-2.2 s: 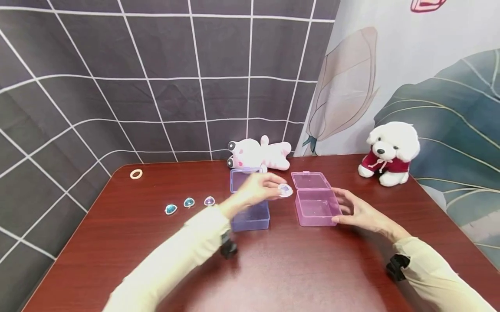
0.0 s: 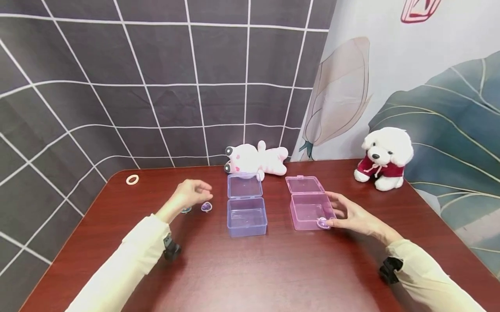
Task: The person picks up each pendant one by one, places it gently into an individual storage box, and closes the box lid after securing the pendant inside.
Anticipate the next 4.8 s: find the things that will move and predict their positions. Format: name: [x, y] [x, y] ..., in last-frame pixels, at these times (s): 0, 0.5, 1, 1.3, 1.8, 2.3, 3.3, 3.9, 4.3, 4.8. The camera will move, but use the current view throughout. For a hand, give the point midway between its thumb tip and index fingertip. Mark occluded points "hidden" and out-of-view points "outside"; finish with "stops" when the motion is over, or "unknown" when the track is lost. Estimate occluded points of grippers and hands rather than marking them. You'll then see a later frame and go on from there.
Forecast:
purple teardrop pendant: [206, 206] [208, 207] [225, 182] [291, 189] [322, 207] [320, 211] hidden [316, 211] stops
left hand: [215, 192] [211, 208] [227, 185] [292, 188] [323, 207] [321, 210] [265, 184] [161, 211] [165, 215] [169, 215]
right hand: [329, 208] [330, 209] [329, 209] [329, 209] [328, 209] [329, 210] [310, 198] [264, 212] stops

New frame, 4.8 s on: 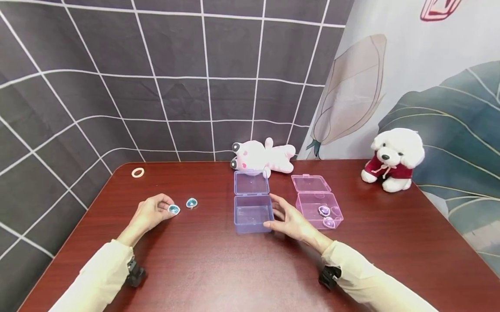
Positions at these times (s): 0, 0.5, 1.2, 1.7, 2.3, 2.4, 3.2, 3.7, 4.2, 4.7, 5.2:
blue teardrop pendant: [173, 209] [225, 198] [264, 218] [263, 224] stops
blue teardrop pendant: [191, 203] [191, 203] [191, 203] [191, 203] [191, 203] [192, 203] [195, 202] [210, 192] [244, 197] [263, 207] [265, 212]
left hand: [176, 210] [225, 197] [265, 217] [264, 222] [254, 203] [236, 193] [196, 204] [208, 194] [242, 198] [262, 206] [265, 211]

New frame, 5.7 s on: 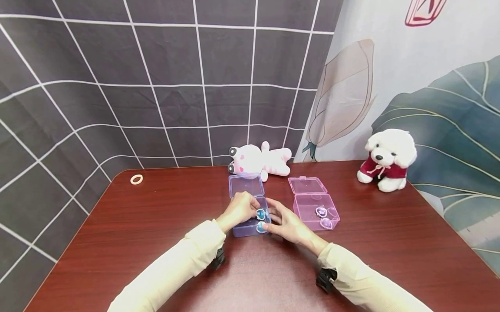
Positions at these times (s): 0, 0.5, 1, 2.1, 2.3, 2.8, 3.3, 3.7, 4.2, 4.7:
left hand: [261, 213] [261, 211] [230, 184] [232, 209] [232, 211] [232, 211] [268, 177] [292, 182] [292, 184] [302, 184]
right hand: [266, 214] [266, 214] [266, 215] [269, 206] [266, 209] [268, 210] [329, 190] [339, 208] [333, 209] [333, 209]

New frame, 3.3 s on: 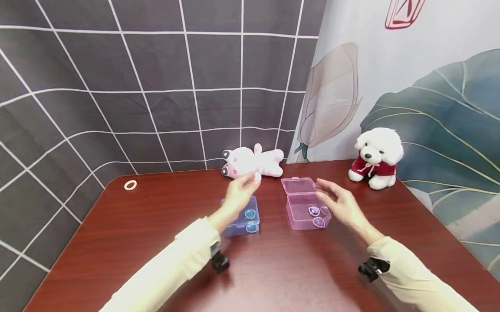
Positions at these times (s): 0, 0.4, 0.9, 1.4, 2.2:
left hand: [259, 177] [285, 183] [286, 185] [293, 184] [292, 206]
right hand: [319, 189] [330, 206] [325, 208] [325, 208] [323, 204]

